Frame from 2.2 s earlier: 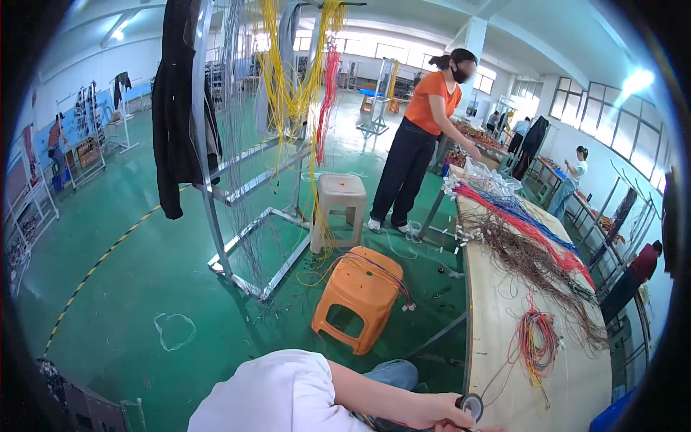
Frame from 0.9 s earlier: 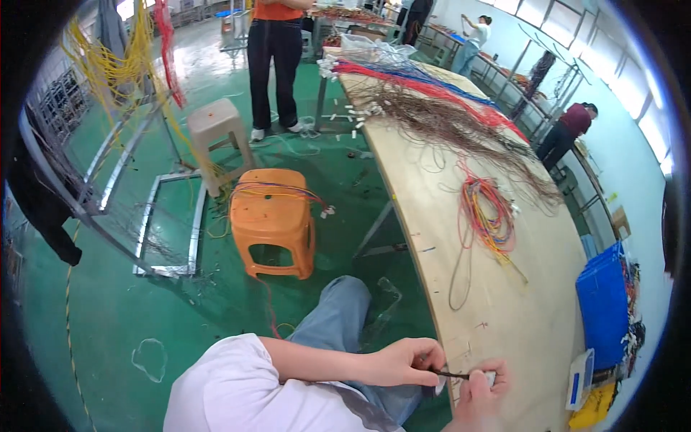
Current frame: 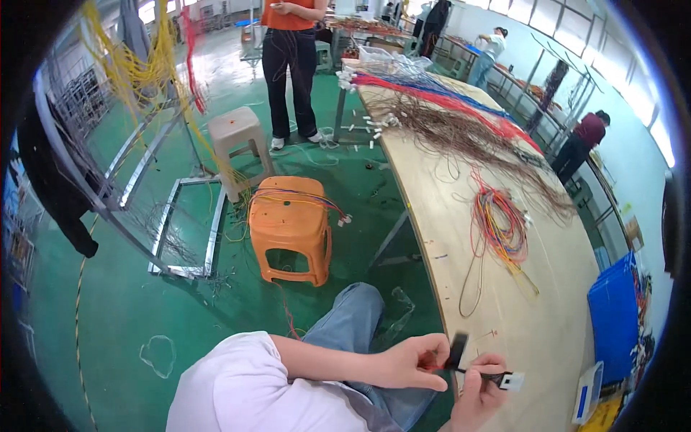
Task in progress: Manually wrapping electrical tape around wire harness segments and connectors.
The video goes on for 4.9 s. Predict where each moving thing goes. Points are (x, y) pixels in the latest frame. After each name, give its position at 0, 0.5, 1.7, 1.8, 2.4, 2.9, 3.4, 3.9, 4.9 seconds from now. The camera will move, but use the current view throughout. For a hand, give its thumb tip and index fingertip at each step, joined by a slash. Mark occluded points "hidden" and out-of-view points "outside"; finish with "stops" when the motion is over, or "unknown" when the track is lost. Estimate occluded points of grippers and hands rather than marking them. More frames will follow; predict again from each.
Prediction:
black electrical tape roll: (457, 352) (437, 322) (453, 363) (451, 344) (456, 355) (427, 372) (448, 337) (441, 360) (507, 388)
multicolored wire harness with taped connector: (475, 374) (460, 372) (466, 367) (467, 366) (476, 368) (470, 367) (465, 367) (467, 343) (344, 341)
left hand: (442, 387)/(446, 364) (444, 357)/(446, 353) (443, 379)/(447, 348) (448, 368)/(450, 326) (446, 376)/(454, 333) (422, 394)/(459, 349) (453, 341)/(464, 341) (444, 352)/(445, 346) (366, 274)/(366, 282)
right hand: (471, 369)/(475, 365) (478, 372)/(480, 371) (493, 362)/(486, 364) (491, 363)/(484, 359) (508, 364)/(500, 366) (520, 359)/(509, 361) (524, 369)/(509, 370) (492, 361)/(491, 349) (515, 380)/(514, 376)

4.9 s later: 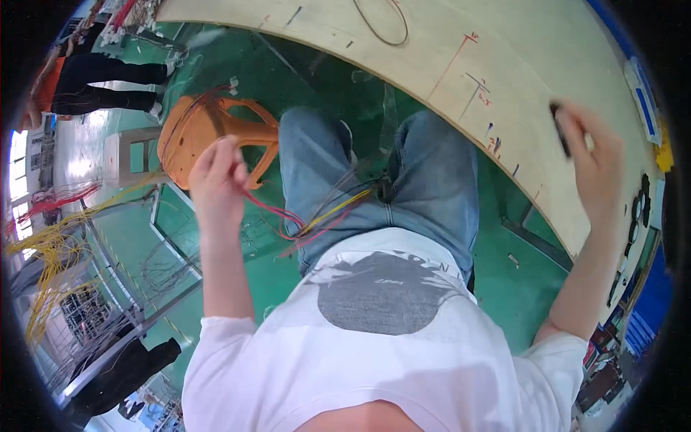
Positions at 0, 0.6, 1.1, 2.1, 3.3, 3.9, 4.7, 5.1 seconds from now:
black electrical tape roll: (561, 127) (544, 111) stops
multicolored wire harness with taped connector: (286, 216) (333, 174) (155, 175) (106, 153) (165, 209) (77, 305) (63, 205) (89, 162)
left hand: (221, 140)/(237, 141) (334, 161)/(346, 172) (158, 216)/(201, 205) (135, 150)/(142, 128) (141, 205)/(148, 219) (134, 318)/(155, 327) (59, 271)/(63, 282) (50, 202)/(62, 185)
right hand: (566, 107)/(558, 98) (505, 179)/(492, 167) (151, 187)/(150, 137) (76, 135)/(54, 129) (194, 180)/(208, 204) unknown

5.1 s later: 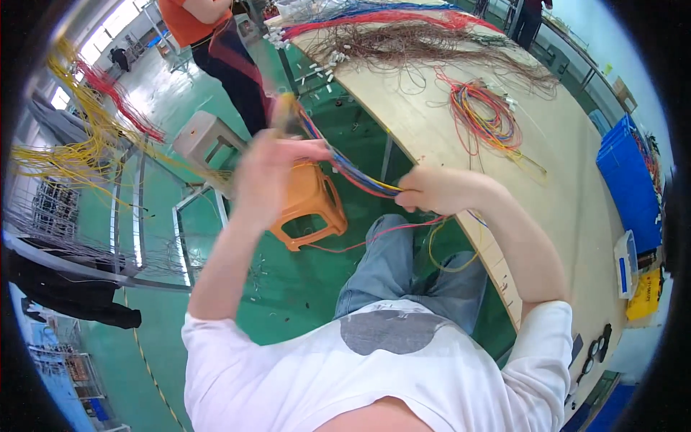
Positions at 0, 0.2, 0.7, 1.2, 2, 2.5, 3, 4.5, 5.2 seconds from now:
multicolored wire harness with taped connector: (340, 164) (340, 152) (354, 186) (351, 182) (123, 190) (166, 172) (390, 244) (373, 211) (368, 192)
left hand: (294, 146)/(301, 147) (380, 163)/(368, 175) (372, 156)/(372, 178) (302, 150)/(301, 187) (64, 165)/(65, 189) (112, 149)/(124, 156) (364, 188)/(389, 222) (352, 198)/(357, 220) (377, 192)/(377, 209)
right hand: (402, 202)/(417, 209) (381, 197)/(400, 207) (374, 171)/(385, 160) (425, 184)/(404, 159) (406, 189)/(411, 194) (455, 231)/(449, 238) (411, 184)/(424, 193) (438, 205)/(447, 219) (392, 201)/(401, 198)

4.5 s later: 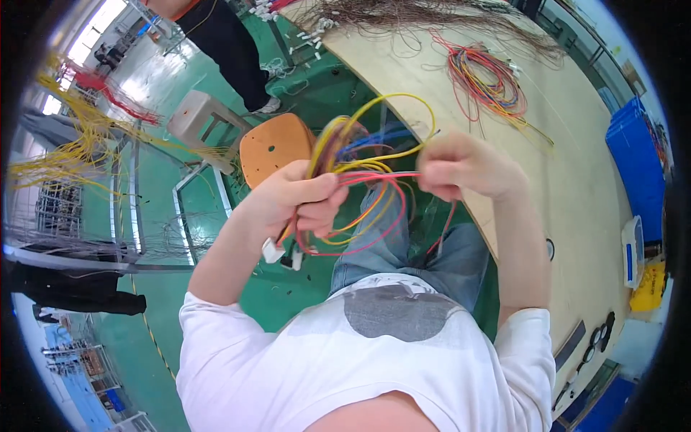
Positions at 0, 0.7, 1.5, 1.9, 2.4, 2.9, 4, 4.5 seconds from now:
multicolored wire harness with taped connector: (351, 184) (348, 161) (366, 185) (364, 181) (370, 155) (383, 150) (458, 221) (427, 214)
left hand: (325, 170)/(333, 194) (358, 162)/(359, 181) (354, 169)/(353, 175) (341, 173)/(340, 179) (356, 182)/(351, 166) (389, 193)/(383, 169) (437, 206)/(444, 212) (433, 206)/(424, 229)
right hand: (426, 176)/(439, 190) (374, 171)/(386, 168) (434, 143)/(432, 146) (394, 238)/(387, 227) (367, 196)/(373, 192) (382, 164)/(384, 157) (510, 154)/(498, 163) (552, 155)/(554, 177)

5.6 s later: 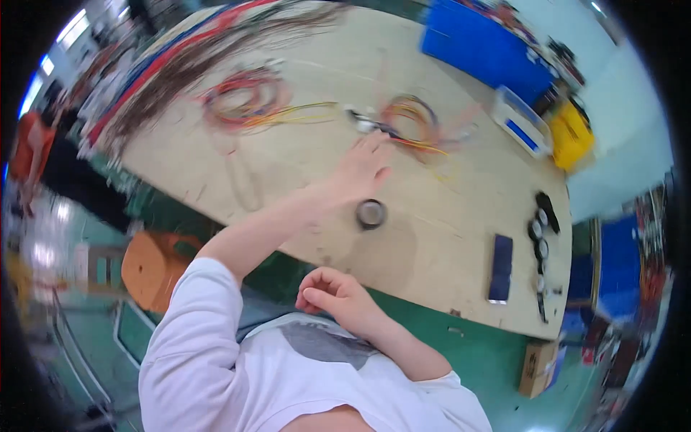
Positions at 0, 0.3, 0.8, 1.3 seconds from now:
left hand: (386, 168)/(390, 151) (165, 266)/(160, 259) (153, 277)/(142, 276) (153, 276)/(144, 279)
right hand: (307, 291)/(304, 290) (211, 277)/(212, 279) (214, 231)/(219, 224) (215, 226)/(218, 221)

